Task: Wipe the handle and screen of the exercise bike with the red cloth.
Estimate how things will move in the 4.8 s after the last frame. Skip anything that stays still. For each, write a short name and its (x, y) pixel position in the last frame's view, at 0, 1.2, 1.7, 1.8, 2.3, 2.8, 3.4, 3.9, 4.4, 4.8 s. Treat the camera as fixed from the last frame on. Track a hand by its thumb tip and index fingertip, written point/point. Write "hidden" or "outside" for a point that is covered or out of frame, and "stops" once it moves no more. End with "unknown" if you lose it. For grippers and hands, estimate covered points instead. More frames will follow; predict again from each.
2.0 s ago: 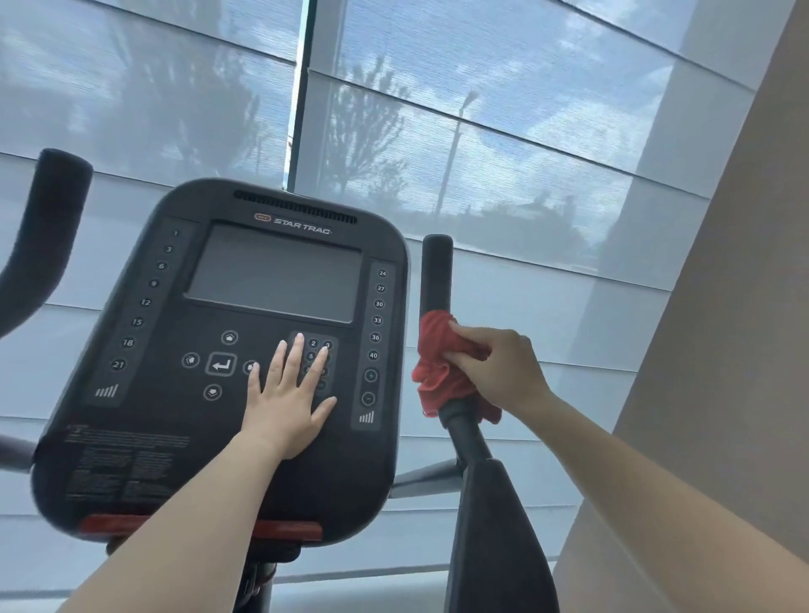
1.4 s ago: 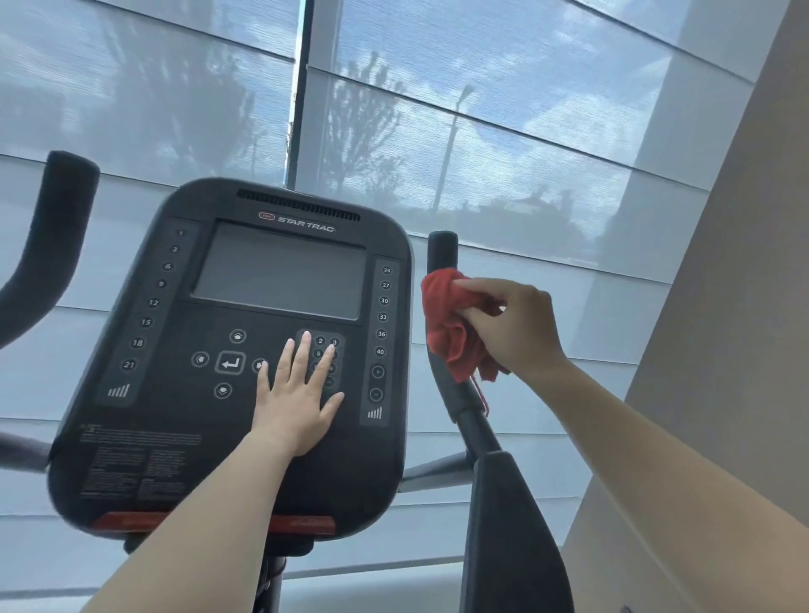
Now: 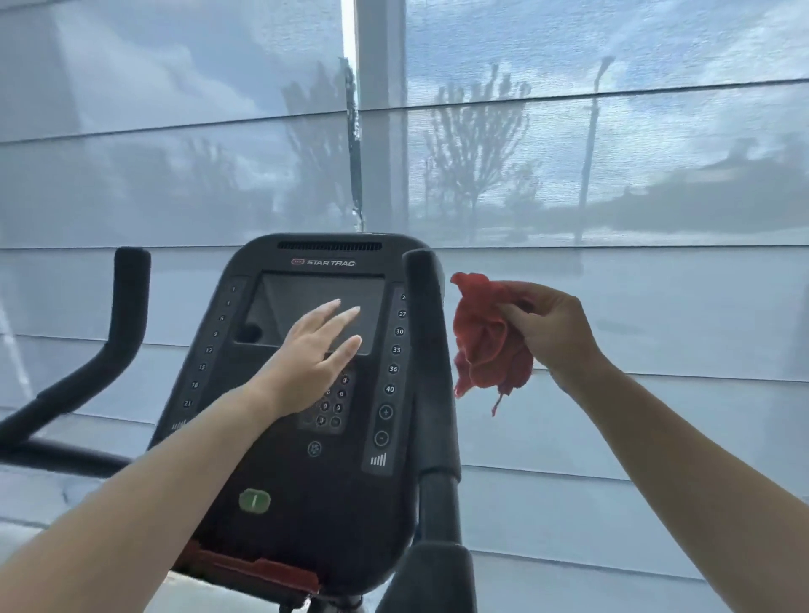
red cloth: (488, 335) (473, 376) (466, 400) (465, 416) (457, 489) (411, 428) (394, 452) (394, 383) (398, 442) (393, 461)
left hand: (355, 338)/(358, 306) (417, 279)/(423, 239) (367, 364)/(375, 331) (356, 387)/(367, 354) (350, 441)/(352, 393) (341, 444)/(350, 403) stops
right hand: (497, 305)/(487, 289) (464, 348)/(450, 328) (463, 388)/(446, 371) (459, 402)/(442, 381) (456, 470)/(431, 433) (418, 439)/(401, 398) (396, 460)/(390, 418) (393, 392)/(389, 354) (400, 453)/(392, 410) (398, 474)/(402, 406)

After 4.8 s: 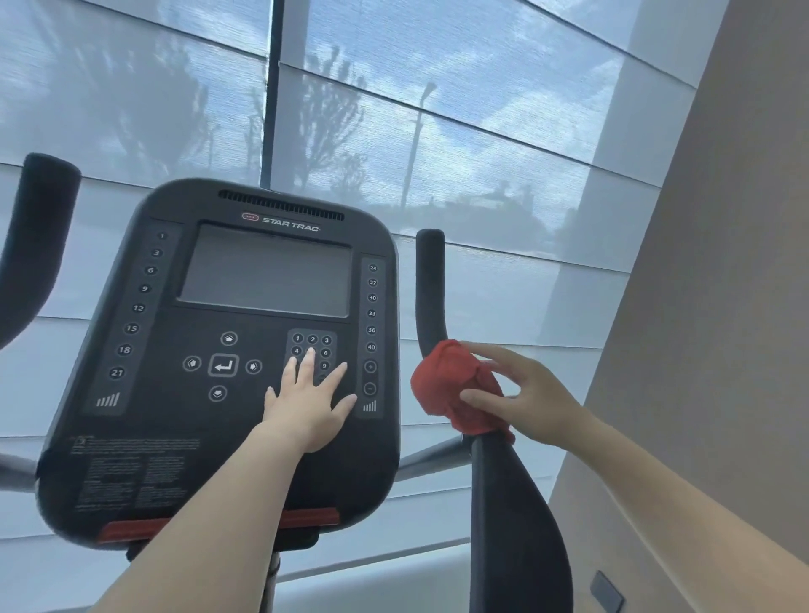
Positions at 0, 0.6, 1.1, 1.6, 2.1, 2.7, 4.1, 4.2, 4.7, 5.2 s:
red cloth: (454, 386) (491, 399) (477, 381) (400, 310) (432, 325) (433, 370) (451, 357) (451, 363) (427, 365) (432, 375)
left hand: (352, 391)/(343, 359) (507, 376)/(497, 339) (461, 370)/(479, 351) (388, 283)/(394, 267) (431, 300)/(422, 273) (432, 340)/(448, 332) (454, 357)/(454, 322) (449, 366)/(451, 332) (430, 338)/(424, 321) (436, 357)/(418, 329)
right hand: (460, 394)/(457, 346) (529, 331)/(518, 322) (486, 287)/(479, 274) (422, 222)/(409, 203) (418, 236)/(411, 209) stops

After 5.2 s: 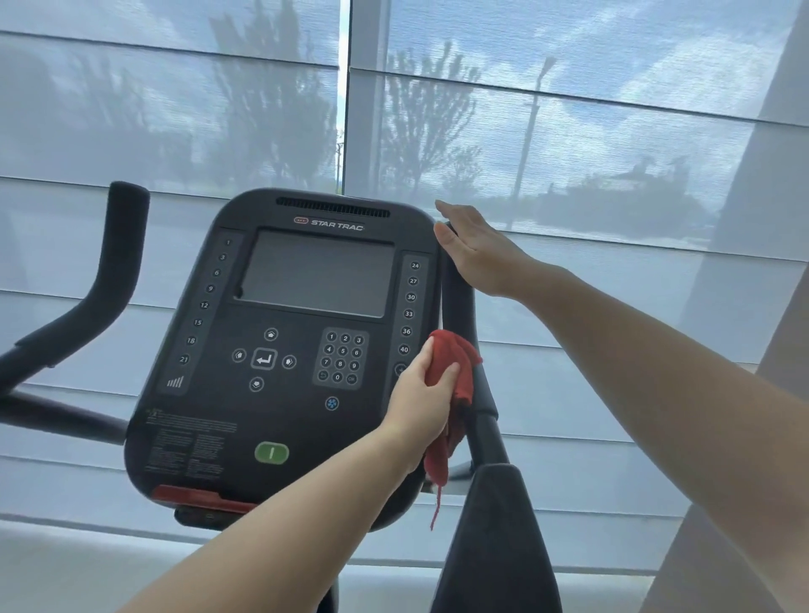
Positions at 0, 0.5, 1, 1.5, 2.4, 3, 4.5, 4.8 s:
red cloth: (453, 386) (454, 401) (459, 392) (452, 396) (480, 418) (491, 388) (499, 536) (491, 529)
left hand: (456, 366)/(443, 333) (456, 380)/(450, 346) (470, 380)/(446, 336) (459, 382)/(457, 333) (492, 451)/(476, 347) (416, 364)/(417, 348) (422, 378)/(436, 375) (394, 498)/(406, 492)
right hand: (437, 223)/(436, 200) (437, 222)/(436, 201) (438, 223)/(437, 200) (455, 231)/(452, 204) (501, 392)/(498, 381) (523, 340)/(516, 333) (483, 519)/(482, 462) (483, 487)/(464, 465)

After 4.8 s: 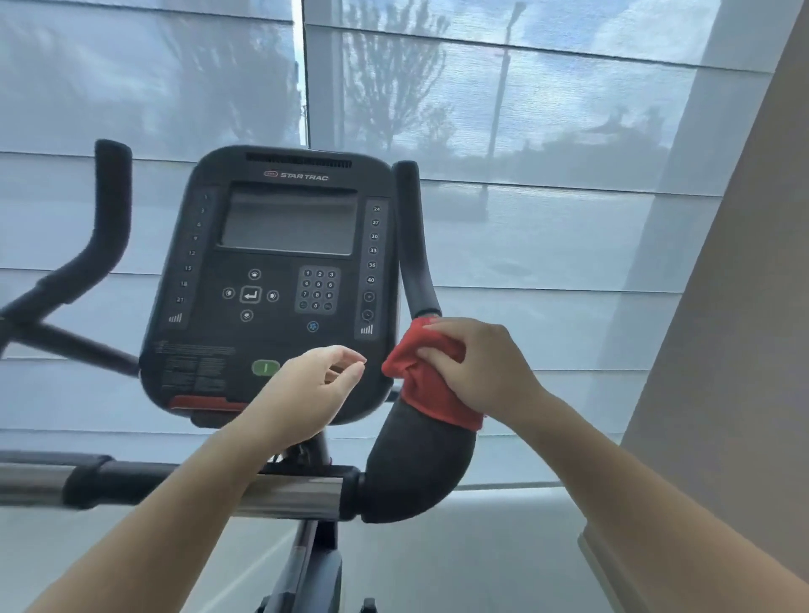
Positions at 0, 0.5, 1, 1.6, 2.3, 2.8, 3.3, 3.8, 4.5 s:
red cloth: (427, 374) (425, 383) (423, 402) (416, 414) (407, 416) (405, 401) (405, 386) (414, 403) (412, 474)
left hand: (359, 363)/(369, 363) (339, 396)/(342, 414) (330, 395)/(334, 400) (339, 405)/(335, 419) (321, 446)/(302, 489) (318, 449)/(306, 480) (318, 453)/(311, 478) (319, 457)/(303, 479) (321, 458)/(312, 469)
right hand: (421, 347)/(407, 335) (414, 396)/(414, 378) (418, 407)/(411, 396) (421, 431)/(410, 393) (408, 426)/(410, 386) (409, 405)/(400, 377) (399, 393)/(396, 369) (387, 416)/(377, 391) (409, 487)/(394, 450)

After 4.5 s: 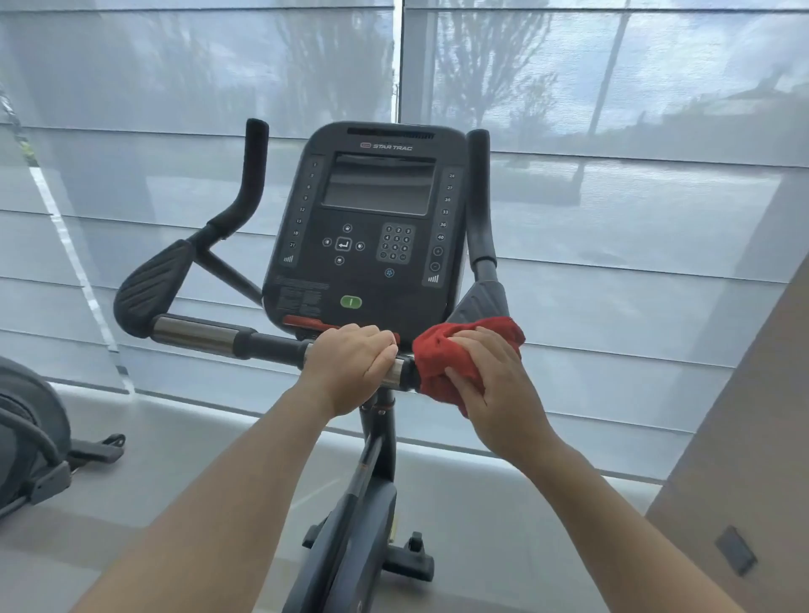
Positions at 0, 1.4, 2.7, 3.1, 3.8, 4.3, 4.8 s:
red cloth: (453, 358) (496, 306) (477, 378) (469, 345) (416, 391) (400, 330) (405, 338)
left hand: (390, 341)/(382, 357) (389, 345)/(387, 359) (396, 350)/(391, 359) (391, 346)/(386, 357) (334, 333)/(343, 343) (329, 358)/(309, 350) (329, 356)/(314, 348)
right hand: (449, 362)/(442, 343) (504, 284)/(496, 268) (499, 355)/(489, 347) (462, 363)/(472, 332) (417, 377)/(440, 366) (413, 315)/(418, 287) (398, 336)/(404, 334)

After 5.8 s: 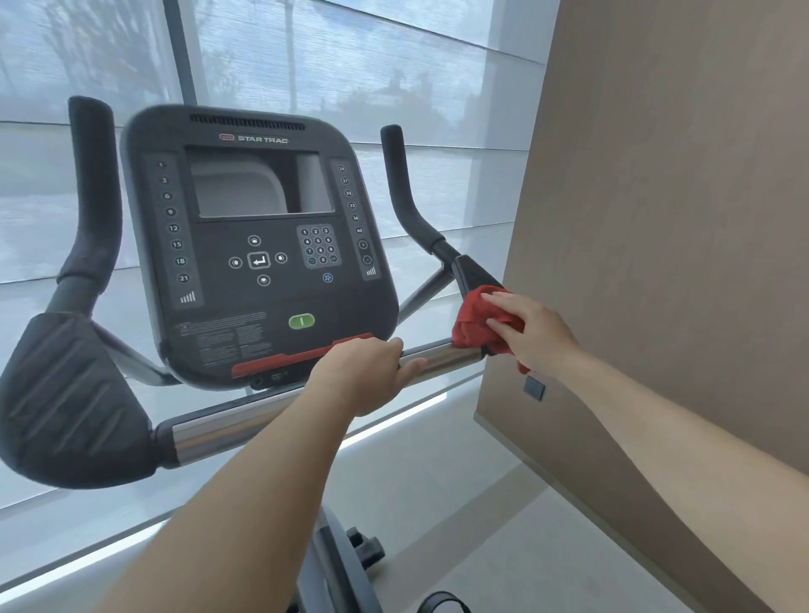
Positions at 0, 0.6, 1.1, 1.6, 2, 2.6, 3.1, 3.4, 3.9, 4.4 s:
red cloth: (482, 320) (465, 361) (476, 346) (407, 372) (415, 369) (411, 371) (395, 392) (454, 366) (430, 387) (399, 393)
left hand: (420, 356)/(385, 364) (420, 355)/(384, 363) (420, 359)/(387, 347) (345, 348)/(315, 390) (340, 344)/(312, 390) (343, 341)/(312, 387) (344, 339)/(316, 388) (344, 343)/(312, 389) (341, 344)/(313, 390) (334, 342)/(308, 385)
right hand: (492, 317)/(480, 295) (466, 364)/(456, 322) (485, 331)/(467, 312) (416, 342)/(410, 338) (427, 343)/(422, 338) (398, 350)/(409, 329) (390, 366)/(382, 343) (455, 371)/(442, 327) (434, 390)/(415, 349) (394, 400)/(385, 357)

